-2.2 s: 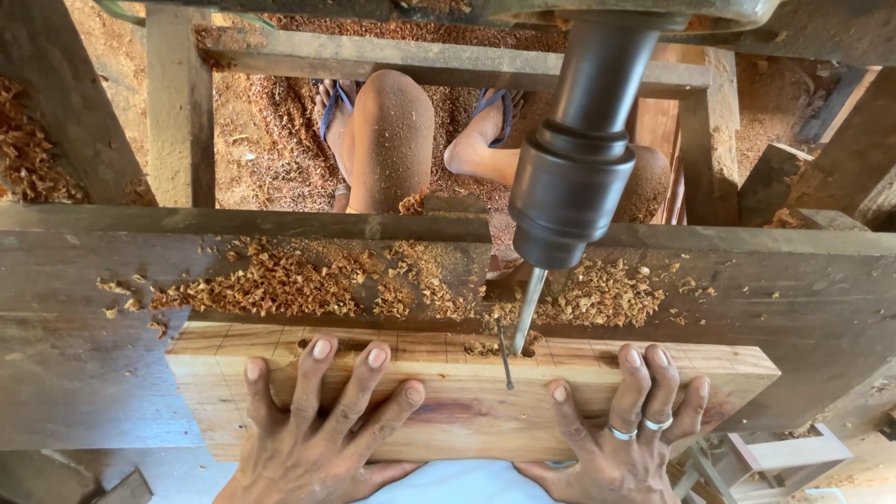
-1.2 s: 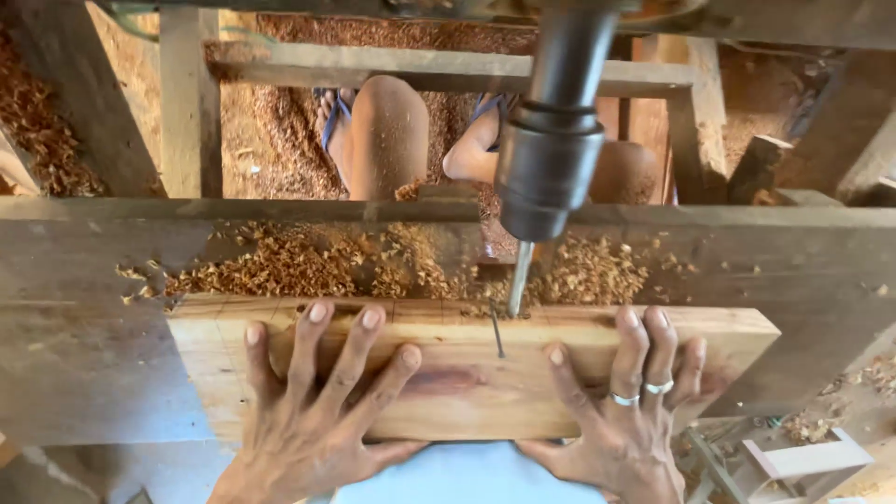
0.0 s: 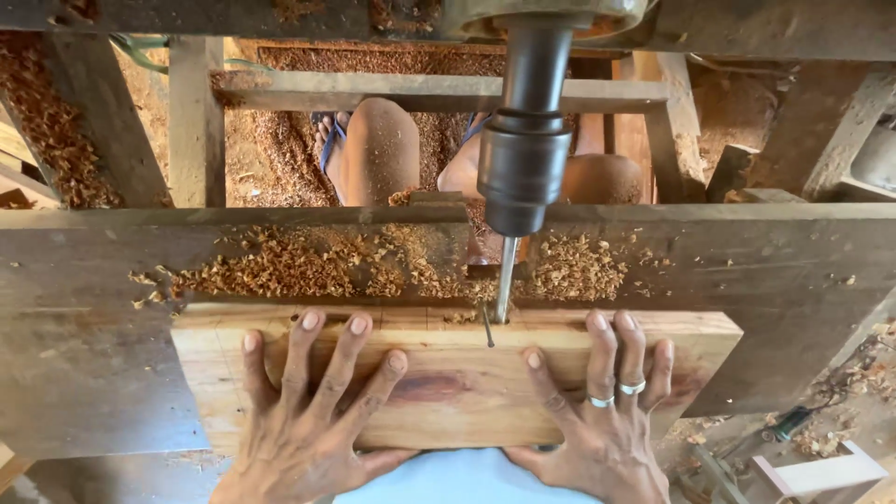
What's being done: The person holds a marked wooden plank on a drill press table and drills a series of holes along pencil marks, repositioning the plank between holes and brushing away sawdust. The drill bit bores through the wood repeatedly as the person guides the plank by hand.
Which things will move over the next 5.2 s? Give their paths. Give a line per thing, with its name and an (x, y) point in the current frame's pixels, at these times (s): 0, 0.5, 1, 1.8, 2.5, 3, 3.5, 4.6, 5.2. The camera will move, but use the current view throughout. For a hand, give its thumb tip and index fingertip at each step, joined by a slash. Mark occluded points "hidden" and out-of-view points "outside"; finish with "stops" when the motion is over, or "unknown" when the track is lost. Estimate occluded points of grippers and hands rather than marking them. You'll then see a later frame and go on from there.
left hand: (415, 459)/(399, 355) (414, 462)/(401, 356) (420, 447)/(405, 347) (424, 453)/(411, 362) (419, 455)/(415, 360) (424, 458)/(411, 356) (423, 458)/(416, 363) (426, 452)/(416, 351) (425, 463)/(409, 359)
right hand: (505, 455)/(526, 356) (507, 455)/(528, 355) (509, 445)/(533, 354) (514, 453)/(534, 367) (517, 452)/(540, 363) (514, 458)/(536, 361) (516, 456)/(538, 367) (520, 449)/(545, 353) (511, 449)/(537, 358)

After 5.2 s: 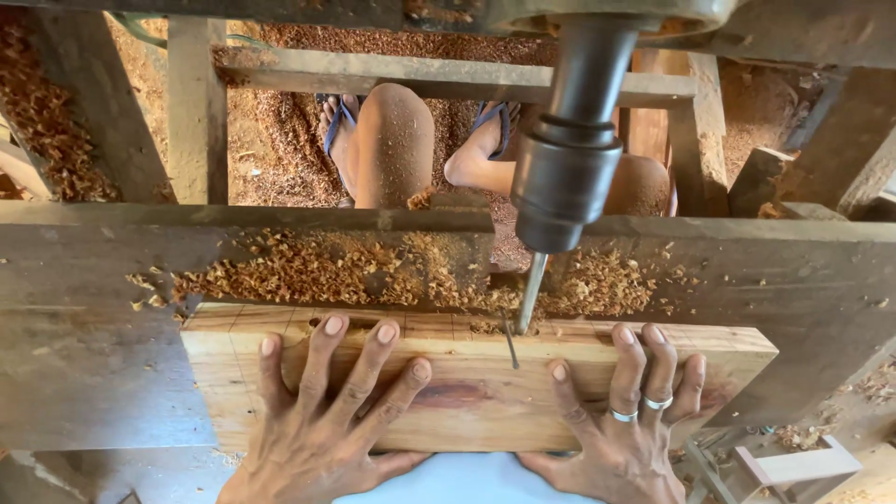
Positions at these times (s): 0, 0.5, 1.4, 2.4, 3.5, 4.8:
left hand: (430, 467)/(418, 363) (430, 460)/(415, 362) (434, 461)/(426, 355) (438, 454)/(434, 365) (436, 456)/(434, 366) (440, 457)/(441, 364)

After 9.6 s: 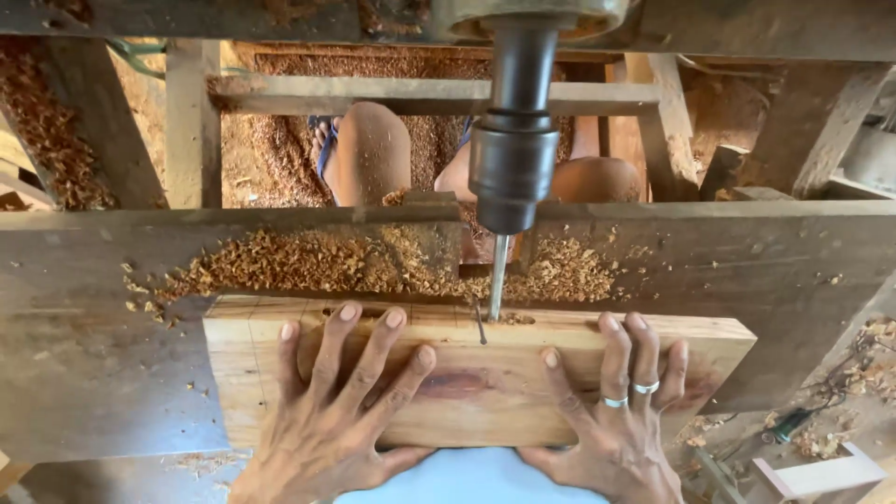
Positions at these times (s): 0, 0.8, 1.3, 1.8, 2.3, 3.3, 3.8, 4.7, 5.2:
wooden plank with reddish knot: (476, 378) (461, 375) (466, 392) (492, 393) (487, 398) (471, 393) stops
left hand: (431, 463)/(423, 353) (426, 470)/(407, 361) (315, 394)/(255, 305) (348, 386)/(295, 320) (358, 412)/(318, 330) (330, 398)/(287, 324) (335, 393)/(296, 319) (331, 400)/(288, 327) (333, 391)/(293, 318)
right hand: (521, 457)/(542, 358) (517, 455)/(531, 354) (526, 474)/(529, 363) (544, 471)/(548, 369) (630, 408)/(749, 315) (613, 396)/(713, 306) (612, 405)/(710, 322) (612, 395)/(705, 309) (609, 396)/(704, 313)

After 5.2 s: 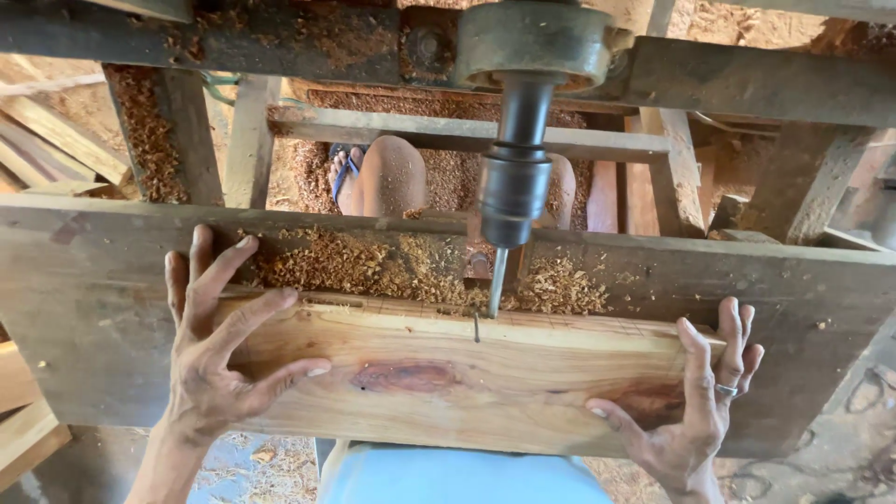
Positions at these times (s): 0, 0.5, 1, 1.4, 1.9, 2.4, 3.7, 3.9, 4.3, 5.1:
wooden plank with reddish knot: (455, 378) (461, 380) (445, 370) (457, 379) (470, 378) (449, 371) (448, 422) (429, 437) (362, 437) (362, 402)
left hand: (325, 368)/(294, 295) (339, 378)/(305, 308) (330, 370)/(299, 304) (322, 366)/(292, 297) (332, 364)/(302, 295) (322, 361)/(291, 294) (336, 399)/(313, 351) (396, 421)/(385, 370) outside/(378, 426) (416, 479)/(416, 387)
right hand: (589, 396)/(685, 318) (601, 399)/(696, 320) (593, 394)/(688, 316) (588, 397)/(681, 321) (598, 398)/(690, 316) (586, 393)/(677, 312) (569, 436)/(643, 359) (555, 442)/(633, 371) outside/(562, 425) (482, 484)/(519, 401)

